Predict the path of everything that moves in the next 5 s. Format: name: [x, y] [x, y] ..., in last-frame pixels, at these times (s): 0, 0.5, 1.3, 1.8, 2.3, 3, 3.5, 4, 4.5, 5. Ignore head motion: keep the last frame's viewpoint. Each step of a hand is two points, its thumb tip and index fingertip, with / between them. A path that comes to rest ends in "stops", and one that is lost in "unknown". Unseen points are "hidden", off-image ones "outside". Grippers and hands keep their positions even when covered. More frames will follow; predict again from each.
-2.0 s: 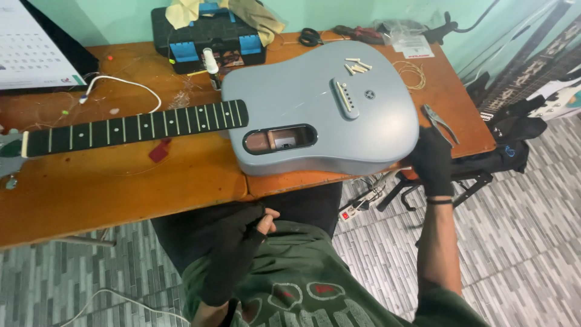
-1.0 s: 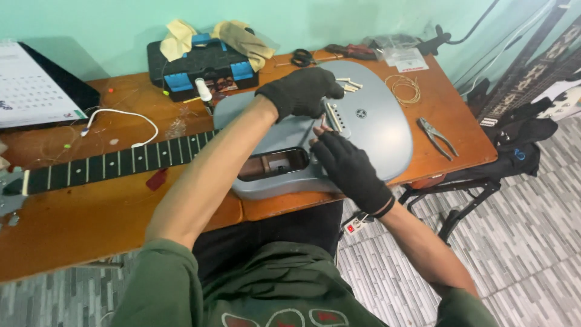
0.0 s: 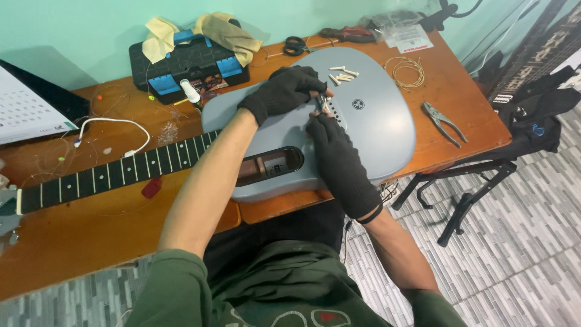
clear-handled screwdriver: [320, 109] [320, 109] [321, 110] [321, 110] [420, 112] [416, 118] [413, 122] hidden hidden hidden
left hand: [320, 93]/[328, 92] [319, 95]/[326, 93] [323, 95]/[328, 95] [329, 98]/[329, 90] [333, 98]/[334, 90] [331, 59]/[334, 89] [322, 72]/[310, 89] [306, 100]/[308, 95] [306, 114]/[301, 118] [306, 115]/[295, 139]
right hand: [317, 148]/[308, 126] [310, 132]/[306, 125] [306, 145]/[300, 131] [304, 146]/[297, 130] [431, 116]/[439, 117] [401, 95]/[402, 89] [331, 96]/[330, 99] [379, 60]/[379, 51] [357, 56]/[353, 59] [355, 58]/[349, 57]

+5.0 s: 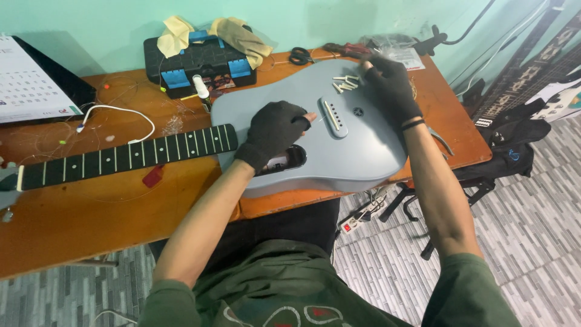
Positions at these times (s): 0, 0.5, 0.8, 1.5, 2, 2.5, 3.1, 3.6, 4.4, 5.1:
thin metal guitar string: hidden hidden hidden [266, 307] [247, 291] [247, 284] [247, 274] [232, 263] [259, 211] [278, 243]
left hand: [314, 114]/[301, 137] [313, 114]/[319, 124] [289, 237]/[302, 224] outside [229, 311]/[224, 319] [233, 233]/[244, 218] [229, 289]/outside [200, 223]/[222, 222] [210, 293]/[232, 304] [260, 254]/[266, 265]
right hand: [362, 68]/[356, 66] [357, 77]/[349, 86] [395, 133]/[395, 114] [406, 227]/[401, 205] [267, 309]/[251, 270] [243, 292]/[240, 282] [273, 261]/[272, 253] [273, 272]/[276, 266] [312, 215]/[306, 210] [272, 286]/[268, 275]

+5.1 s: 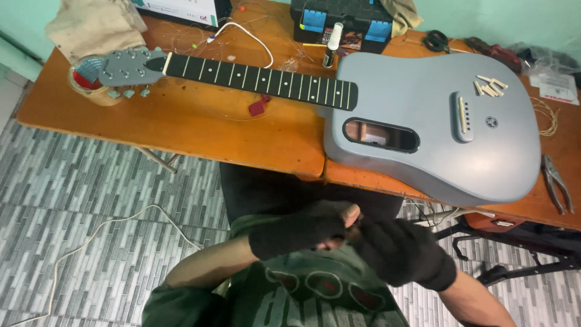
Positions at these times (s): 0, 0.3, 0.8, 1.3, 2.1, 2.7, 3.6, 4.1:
thin metal guitar string: [369, 212] [371, 227] [372, 226] [339, 232] [344, 194] [327, 223] [354, 197] [352, 194]
left hand: [358, 214]/[354, 227] [326, 246]/[305, 251] [300, 258]/[276, 258] [339, 210]/[339, 216] [316, 196]/[322, 223] [320, 176]/[332, 192] [327, 183]/[339, 196] [348, 197]/[350, 220]
right hand: [363, 248]/[359, 236] [418, 212]/[400, 219] [434, 199]/[435, 218] [350, 275]/[338, 259] [384, 215]/[379, 210] [350, 278]/[341, 262] [366, 211]/[379, 187] [368, 199]/[368, 201]

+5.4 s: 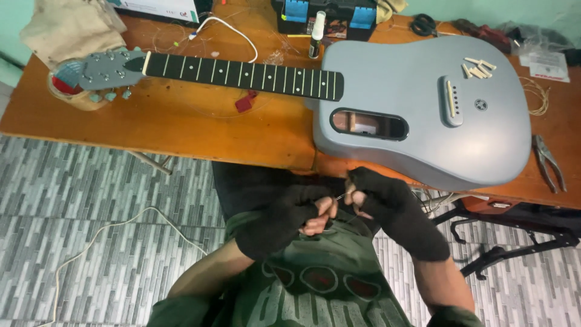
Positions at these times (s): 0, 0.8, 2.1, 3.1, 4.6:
thin metal guitar string: [339, 197] [333, 184] [336, 197] [342, 198] hidden
left hand: [329, 200]/[326, 208] [319, 181]/[329, 195] [326, 188]/[327, 205] [335, 198]/[344, 192] [346, 236]/[342, 226]
right hand: [343, 195]/[341, 197] [356, 183]/[366, 162] [347, 180]/[358, 174] [335, 176]/[356, 158] [317, 230]/[319, 167]

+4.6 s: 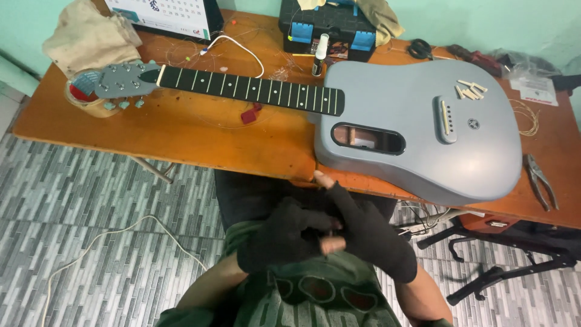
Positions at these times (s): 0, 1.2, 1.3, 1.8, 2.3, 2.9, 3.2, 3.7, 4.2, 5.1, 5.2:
thin metal guitar string: hidden [336, 215] [338, 215] [332, 201] [345, 219] [324, 204] [327, 202] [330, 217] [346, 216] [340, 212] [342, 213]
left hand: [346, 243]/[342, 234] [349, 223]/[345, 214] [346, 219]/[341, 214] [326, 190]/[317, 214] [333, 203]/[336, 212] [317, 187]/[320, 213] [321, 190]/[322, 212] [328, 192]/[321, 212] [335, 217]/[344, 217] [327, 204]/[337, 214] [332, 204]/[329, 222]
right hand: [318, 238]/[321, 177] [371, 191]/[330, 159] [363, 196]/[326, 165] [342, 195]/[345, 181] [337, 196]/[339, 183] [327, 219]/[347, 179] [333, 193]/[350, 181] [335, 231]/[322, 176] [369, 182]/[347, 192] [343, 197]/[355, 171] [342, 197]/[348, 166]

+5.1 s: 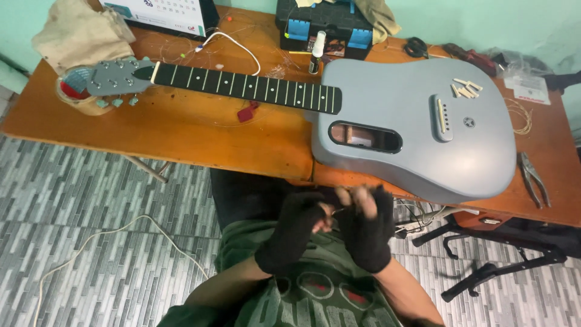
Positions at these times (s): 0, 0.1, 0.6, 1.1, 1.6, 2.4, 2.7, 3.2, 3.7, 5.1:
thin metal guitar string: [337, 211] [339, 212] hidden hidden hidden [345, 212] [333, 194] [341, 203] [359, 217] [339, 201]
left hand: [324, 202]/[334, 212] [329, 202]/[326, 220] [337, 213]/[338, 214] [348, 210]/[340, 220] [339, 211]/[325, 225] [347, 218]/[342, 229] [324, 192]/[325, 216] [345, 204]/[344, 229] [357, 227]/[355, 232] [321, 198]/[327, 191]
right hand: [339, 196]/[352, 169] [339, 195]/[345, 164] [328, 215]/[331, 186] [348, 195]/[342, 179] [327, 221]/[322, 219] [355, 197]/[364, 227] [336, 208]/[348, 204] [345, 192]/[343, 188] [391, 191]/[370, 229] [374, 207]/[374, 203]

